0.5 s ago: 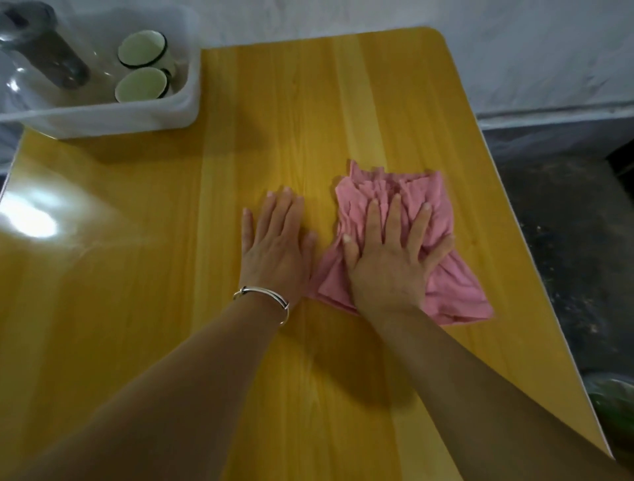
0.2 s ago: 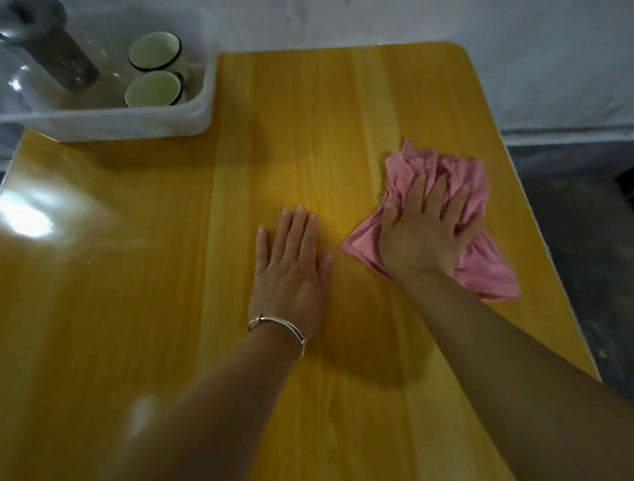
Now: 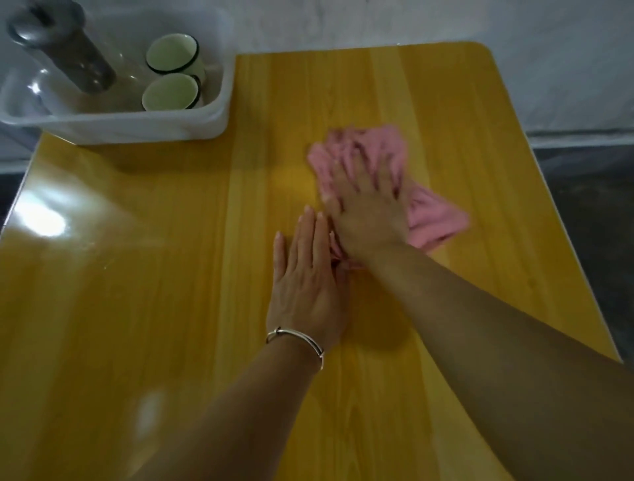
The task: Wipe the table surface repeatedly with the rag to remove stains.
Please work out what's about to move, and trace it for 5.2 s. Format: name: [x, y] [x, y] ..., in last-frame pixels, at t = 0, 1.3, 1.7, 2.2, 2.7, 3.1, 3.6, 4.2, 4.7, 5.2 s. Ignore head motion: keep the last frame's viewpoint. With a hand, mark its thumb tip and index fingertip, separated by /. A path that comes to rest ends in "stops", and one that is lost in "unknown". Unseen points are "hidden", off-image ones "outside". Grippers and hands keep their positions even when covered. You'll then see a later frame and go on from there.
pink cloth rag: [376, 193] [358, 194] [262, 233] [142, 242] [168, 216] [105, 251] [22, 325] outside [74, 420] [119, 463]
left hand: [339, 256]/[316, 212] [261, 269]/[238, 217] [158, 315]/[143, 255] [97, 327]/[69, 272] [68, 360]/outside [67, 360]/outside outside outside outside outside
right hand: [333, 186]/[340, 147] [318, 183]/[331, 149] [223, 238]/[227, 202] [88, 260]/[92, 224] [119, 212]/[131, 175] [58, 266]/[70, 228] outside outside [19, 440]/[49, 382] outside/[106, 419]

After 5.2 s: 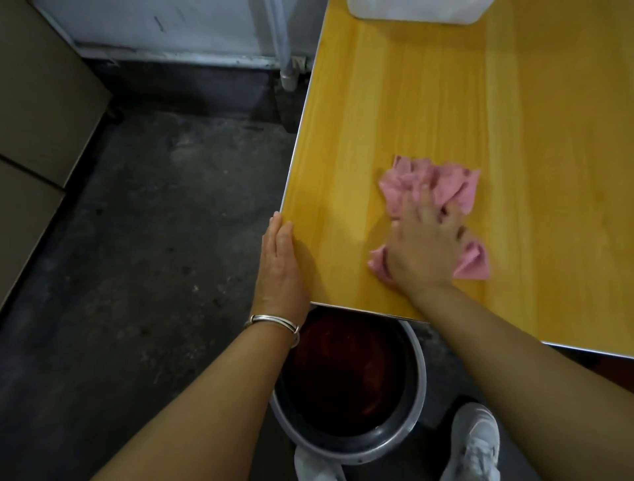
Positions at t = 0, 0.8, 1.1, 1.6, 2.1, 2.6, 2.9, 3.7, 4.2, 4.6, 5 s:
pink cloth rag: [430, 216] [325, 264] [506, 233] [532, 221] [505, 206] [544, 205] outside outside outside [609, 168] [511, 275]
left hand: [291, 259]/[287, 212] [289, 278]/[279, 241] [425, 274]/[428, 259] [493, 282]/[492, 279] [517, 265]/[517, 256] [560, 269]/[548, 249] [601, 271]/[594, 242] outside outside [633, 209]/[619, 181] [479, 278]/[493, 236]
right hand: [398, 217]/[403, 199] [313, 278]/[304, 264] [486, 237]/[478, 214] [525, 229]/[511, 205] [503, 218]/[478, 204] [532, 222]/[511, 202] outside outside outside [590, 181]/[567, 160] [483, 301]/[461, 286]

